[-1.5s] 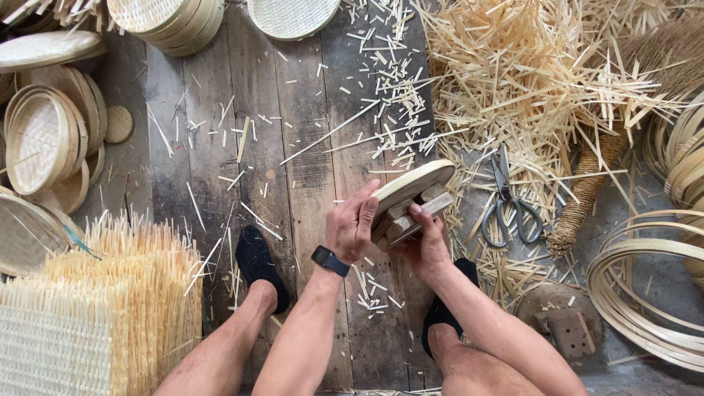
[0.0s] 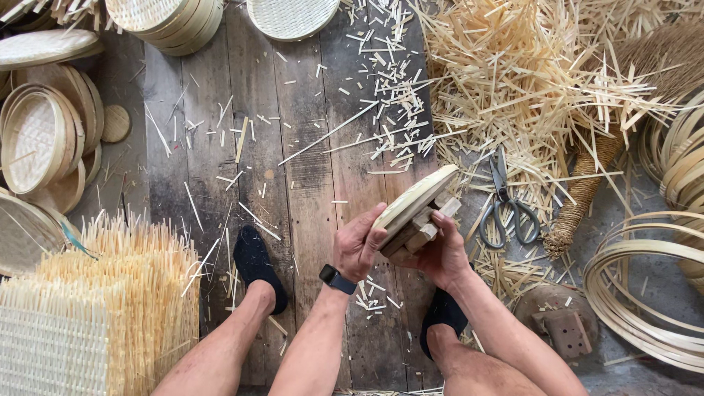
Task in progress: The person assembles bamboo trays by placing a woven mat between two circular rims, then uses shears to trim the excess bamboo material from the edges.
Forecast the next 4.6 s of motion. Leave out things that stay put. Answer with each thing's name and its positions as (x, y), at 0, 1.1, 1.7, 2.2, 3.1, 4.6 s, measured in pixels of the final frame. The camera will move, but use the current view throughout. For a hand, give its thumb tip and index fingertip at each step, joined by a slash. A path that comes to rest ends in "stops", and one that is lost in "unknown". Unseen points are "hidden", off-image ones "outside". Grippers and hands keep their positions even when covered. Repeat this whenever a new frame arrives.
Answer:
round woven bamboo tray: (415, 198) (314, 201) (367, 211) (361, 186) (243, 118) (243, 118)
round wooden mold with block handle: (419, 223) (397, 217) (407, 246) (408, 240) (394, 219) hidden
square woven bamboo mat: (47, 352) (47, 352) (47, 352) (47, 352) (47, 352) (371, 222)
left hand: (381, 231)/(379, 204) (240, 186)/(257, 194) (320, 173)/(321, 172) (351, 241)/(363, 228) (205, 210)/(191, 181) (374, 261)/(363, 240)
right hand: (440, 213)/(408, 210) (438, 225)/(416, 223) (427, 260)/(435, 248) (430, 256)/(435, 247) (432, 247)/(427, 258) (430, 225)/(435, 218)

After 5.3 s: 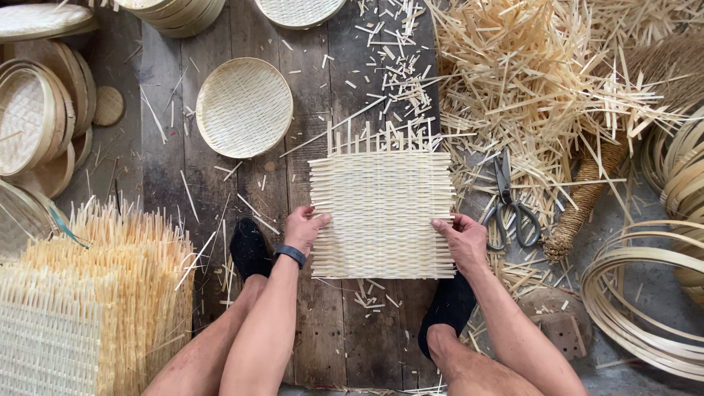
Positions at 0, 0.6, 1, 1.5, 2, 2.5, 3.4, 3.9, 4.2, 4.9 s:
thin bamboo rim hoop: hidden hidden hidden hidden (678, 308) (539, 214) (446, 219) (424, 177) (426, 310) (454, 345)
left hand: (330, 215)/(314, 203) (380, 272)/(394, 224) (381, 266)/(395, 223) (382, 264)/(398, 217) (380, 267)/(395, 217) (424, 186)/(420, 175) (361, 173)/(366, 195) (331, 159)/(350, 169) (390, 225)/(417, 219) (337, 195)/(365, 250)
right hand: (435, 222)/(440, 218) (436, 220)/(440, 217) (437, 218)/(442, 215) (627, 252)/(639, 251) outside (653, 223)/(660, 219) (561, 195)/(545, 229) (442, 293)/(446, 268) (436, 268)/(414, 252) (382, 247)/(362, 238)

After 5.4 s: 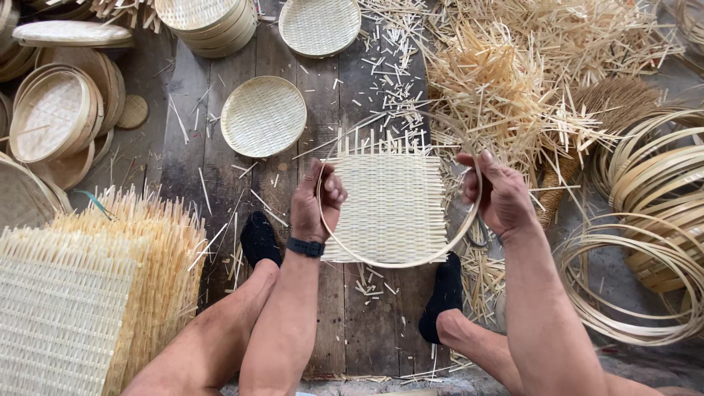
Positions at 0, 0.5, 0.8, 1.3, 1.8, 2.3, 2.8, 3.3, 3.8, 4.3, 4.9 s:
square woven bamboo mat: (385, 207) (385, 207) (385, 207) (385, 207) (385, 207) (385, 207) (385, 207) (385, 207) (385, 207) (385, 207) (386, 174)
thin bamboo rim hoop: (400, 188) (399, 193) (396, 201) (395, 191) (386, 186) (382, 190) (376, 197) (375, 199) (377, 198) (376, 200) (385, 186)
left hand: (311, 161)/(332, 169) (324, 158)/(330, 175) (337, 149)/(332, 169) (318, 163)/(324, 180) (310, 168)/(320, 183) (324, 186)/(321, 184) (328, 203)/(322, 192) (327, 207)/(321, 197) (329, 207)/(322, 200) (328, 206)/(323, 200) (377, 149)/(375, 139)
right hand: (485, 153)/(461, 161) (477, 157)/(450, 175) (467, 165)/(463, 190) (473, 161)/(465, 187) (468, 165)/(452, 186) (441, 176)/(437, 183) (424, 191)/(430, 190) (424, 194)/(429, 192) (423, 193)/(428, 191) (424, 192)/(430, 193) (356, 237)/(361, 195)

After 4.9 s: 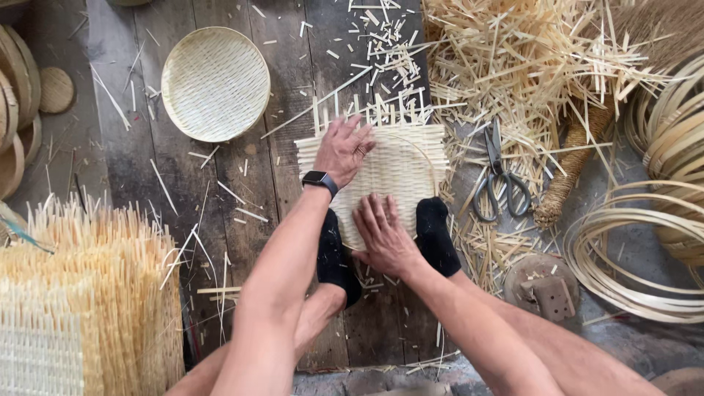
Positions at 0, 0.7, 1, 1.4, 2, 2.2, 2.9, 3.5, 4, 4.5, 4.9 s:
square woven bamboo mat: (383, 185) (381, 185) (377, 203) (372, 201) (370, 205) (370, 206) (374, 211) (378, 179) (295, 240) (287, 220) (358, 174)
thin bamboo rim hoop: (384, 189) (381, 190) (377, 198) (373, 196) (371, 203) (371, 203) (374, 210) (383, 192) (351, 231) (354, 221) (362, 227)
large metal shears: (496, 171) (496, 171) (496, 171) (496, 171) (496, 171) (496, 171) (496, 171) (496, 171) (477, 189) (480, 201) (474, 226)
left hand: (371, 142)/(367, 125) (364, 129)/(369, 124) (371, 136)/(370, 134) (370, 127)/(364, 131) (369, 131)/(361, 140) (353, 122)/(349, 123) (323, 158)/(326, 167) (371, 183)/(344, 170) (365, 286)/(352, 260) (385, 246)/(358, 187) (368, 266)/(390, 210)
right hand: (352, 254)/(354, 205) (354, 241)/(356, 206) (387, 138)/(384, 131) (384, 131)/(384, 128) (406, 137)/(411, 154) (379, 133)/(388, 132) (337, 148)/(349, 149) (595, 264)/(598, 257) (468, 237)/(483, 226) (477, 230)/(487, 219) (459, 239)/(473, 245)

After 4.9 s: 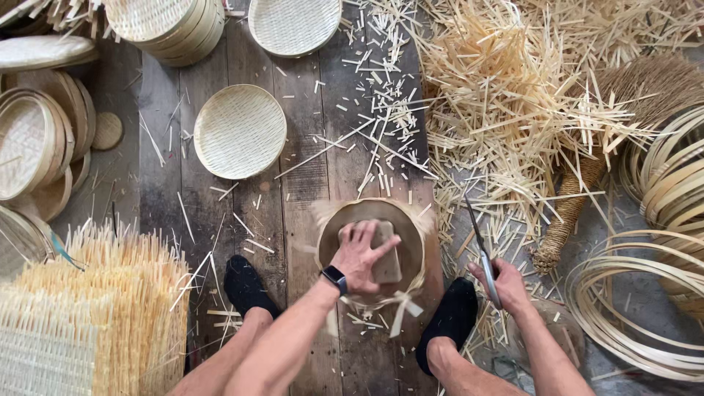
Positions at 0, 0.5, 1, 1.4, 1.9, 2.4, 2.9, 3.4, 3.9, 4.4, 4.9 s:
square woven bamboo mat: (371, 201) (374, 192) (386, 194) (417, 291) (410, 302) (389, 304) (375, 305) (360, 300) (331, 273) (326, 244) (331, 221)
large metal shears: (484, 255) (457, 239) (452, 240) (448, 241) (452, 235) (451, 232) (453, 232) (449, 228) (455, 225) (454, 230) (450, 230)
left hand: (376, 288)/(397, 234) (396, 269)/(363, 219) (383, 281)/(378, 220) (384, 280)/(389, 219) (375, 283)/(400, 226) (405, 268)/(373, 210) (399, 274)/(382, 210) (384, 285)/(400, 219) (417, 258)/(363, 212) (401, 276)/(382, 211) (384, 289)/(399, 222)
right hand: (468, 267)/(484, 274) (434, 251)/(436, 259) (444, 259)/(467, 257) (458, 254)/(472, 254) (460, 243)/(476, 243) (462, 243)/(476, 238) (463, 241)/(476, 238) (461, 236)/(475, 232) (460, 243)/(481, 234) (464, 241)/(479, 240) (464, 239)/(474, 238)

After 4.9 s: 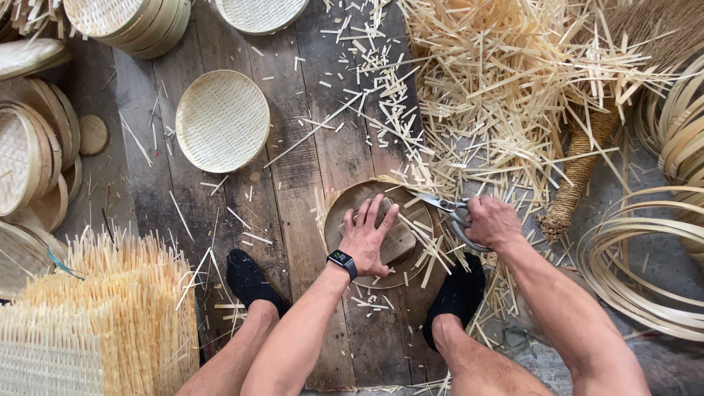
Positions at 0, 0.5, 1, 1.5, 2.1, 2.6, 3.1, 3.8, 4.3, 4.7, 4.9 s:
square woven bamboo mat: (324, 209) (343, 181) (369, 170) (395, 173) (414, 179) hidden hidden hidden hidden hidden hidden
large metal shears: (451, 207) (449, 204) (452, 203) (451, 205) (449, 204) (451, 204) (449, 205) (497, 189) (488, 195) stops
left hand: (386, 273)/(395, 203) (404, 255)/(378, 195) (405, 253)/(379, 192) (393, 266)/(395, 200) (417, 237)/(371, 196) (411, 257)/(393, 202) (395, 269)/(402, 212) (381, 196)/(371, 161) (401, 189)/(393, 187) (385, 179)/(382, 181) (338, 211)/(333, 215)
right hand: (466, 214)/(477, 212) (463, 217)/(477, 213) (459, 216)/(477, 211) (464, 215)/(478, 211) (455, 217)/(477, 209) (459, 219)/(478, 205) (460, 218)/(476, 204) (484, 213)/(528, 200) (430, 224)/(436, 225) (444, 215)/(449, 217) (448, 217)/(455, 216)

